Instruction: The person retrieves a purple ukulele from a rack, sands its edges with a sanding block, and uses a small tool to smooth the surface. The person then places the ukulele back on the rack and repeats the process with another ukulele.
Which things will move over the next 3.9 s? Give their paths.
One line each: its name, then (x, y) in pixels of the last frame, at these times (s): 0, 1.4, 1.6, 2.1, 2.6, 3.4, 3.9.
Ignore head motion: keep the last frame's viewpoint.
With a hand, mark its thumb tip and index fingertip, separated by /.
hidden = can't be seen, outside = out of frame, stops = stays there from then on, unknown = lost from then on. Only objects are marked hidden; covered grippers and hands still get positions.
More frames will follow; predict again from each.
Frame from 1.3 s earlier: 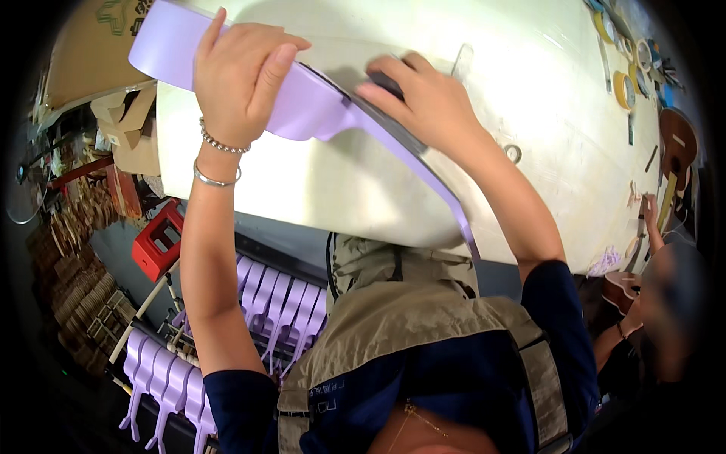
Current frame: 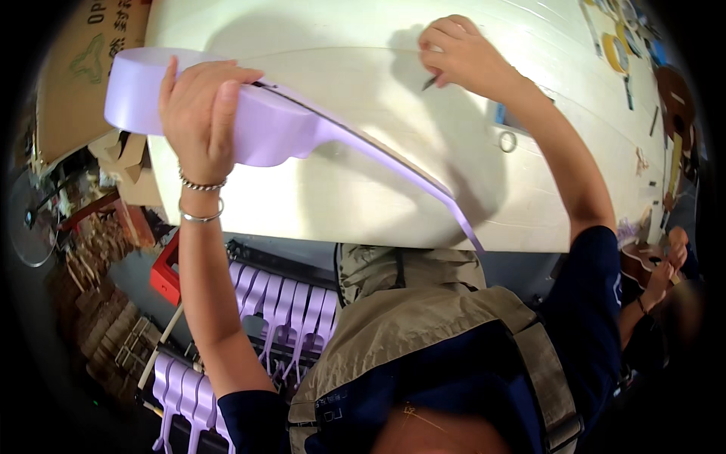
flat metal scraper blade: (432, 81) hidden hidden hidden hidden hidden (487, 44)
right hand: (438, 74)/(433, 64) (327, 93)/(324, 98) (332, 96)/(331, 99) (332, 97)/(329, 100) (342, 95)/(327, 100) (355, 104)/(342, 106) (469, 48)/(429, 20)

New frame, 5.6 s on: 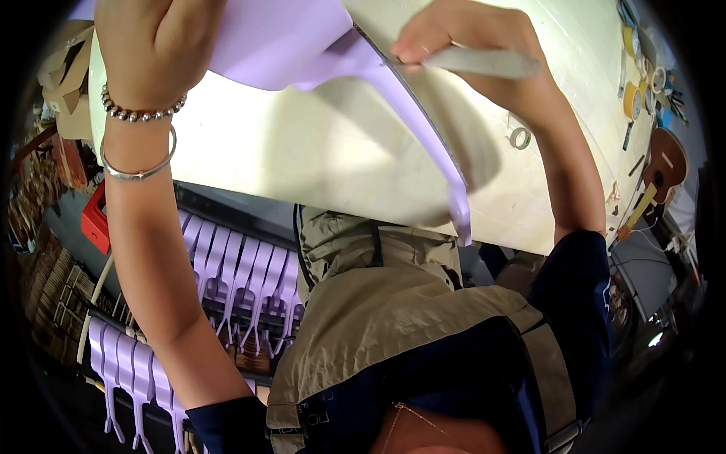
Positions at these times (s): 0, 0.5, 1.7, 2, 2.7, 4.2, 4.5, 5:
purple ukulele: (284, 43) hidden (318, 32) (311, 35) (301, 30) (280, 90) (402, 238) (405, 443)
gray and blue sanding block: hidden hidden (537, 107) (457, 102) (426, 46) (564, 166) stops
flat metal scraper blade: (471, 60) (513, 72) (549, 22) stops
right hand: (418, 63)/(417, 50) (482, 70)/(482, 59) (514, 107)/(540, 60) (428, 117)/(449, 57) (382, 59)/(412, 0) (370, 284)/(365, 254) (449, 305)/(460, 262) outside/(418, 447)

